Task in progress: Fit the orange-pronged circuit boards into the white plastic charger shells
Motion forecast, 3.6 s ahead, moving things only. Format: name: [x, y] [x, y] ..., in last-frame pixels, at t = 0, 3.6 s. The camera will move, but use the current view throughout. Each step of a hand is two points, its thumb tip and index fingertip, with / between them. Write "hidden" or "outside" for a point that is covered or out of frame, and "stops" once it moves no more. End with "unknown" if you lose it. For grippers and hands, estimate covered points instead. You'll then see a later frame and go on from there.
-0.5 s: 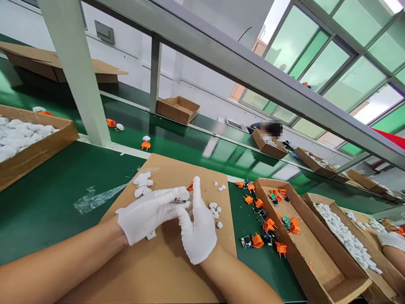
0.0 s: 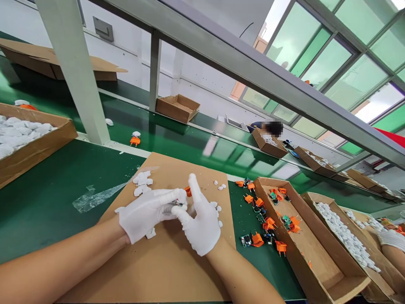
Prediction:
left hand: [184, 192]/[179, 207] [184, 208]/[194, 206]
right hand: [176, 206]/[188, 179] [184, 205]/[185, 205]

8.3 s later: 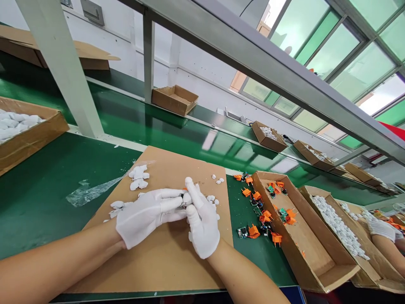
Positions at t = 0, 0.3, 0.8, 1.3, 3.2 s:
orange-pronged circuit board: [184, 196] [182, 189] [182, 188] hidden [195, 153]
small white rounded piece: [187, 198] [186, 195] [184, 195] [187, 207] [187, 151]
left hand: [190, 200]/[198, 199] [185, 197]/[193, 193] [185, 199]/[193, 193] [186, 204]/[194, 202] [175, 183]/[183, 179]
right hand: [187, 205]/[186, 182] [181, 216]/[198, 180] [167, 226]/[186, 182] [177, 211]/[175, 194] [188, 178]/[189, 173]

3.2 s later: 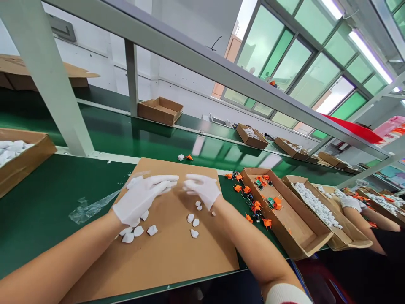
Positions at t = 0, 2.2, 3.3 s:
orange-pronged circuit board: [238, 188] [190, 190] [182, 183]
left hand: [175, 186]/[181, 182] [185, 193]/[187, 202] [174, 185]/[180, 181]
right hand: [184, 181]/[184, 177] [189, 189]/[195, 198] [184, 193]/[184, 193]

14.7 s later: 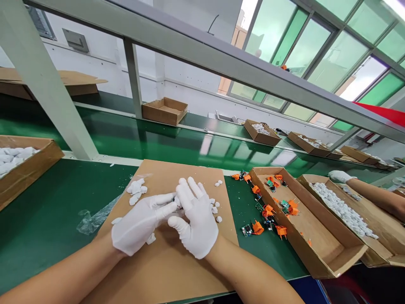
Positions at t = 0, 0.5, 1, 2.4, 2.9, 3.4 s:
orange-pronged circuit board: [178, 201] [185, 191] [189, 198] [161, 171] [169, 153] [170, 154]
small white rounded piece: hidden hidden hidden [159, 167] [166, 153] [164, 151]
right hand: [168, 225]/[176, 185] [156, 227]/[184, 184] [164, 220]/[172, 197] [157, 178]/[164, 175] [164, 156]/[167, 156] [168, 154]/[177, 149]

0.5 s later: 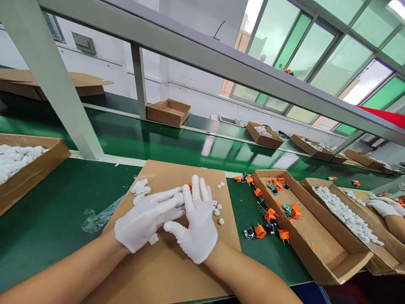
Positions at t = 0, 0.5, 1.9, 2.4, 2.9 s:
orange-pronged circuit board: [189, 192] [193, 199] [164, 172] [172, 154] [173, 155]
small white rounded piece: hidden hidden [163, 168] [169, 154] [167, 152]
right hand: [160, 227]/[188, 185] [167, 220]/[175, 198] [161, 179]/[167, 176] [167, 157]/[170, 156] [171, 155]/[180, 150]

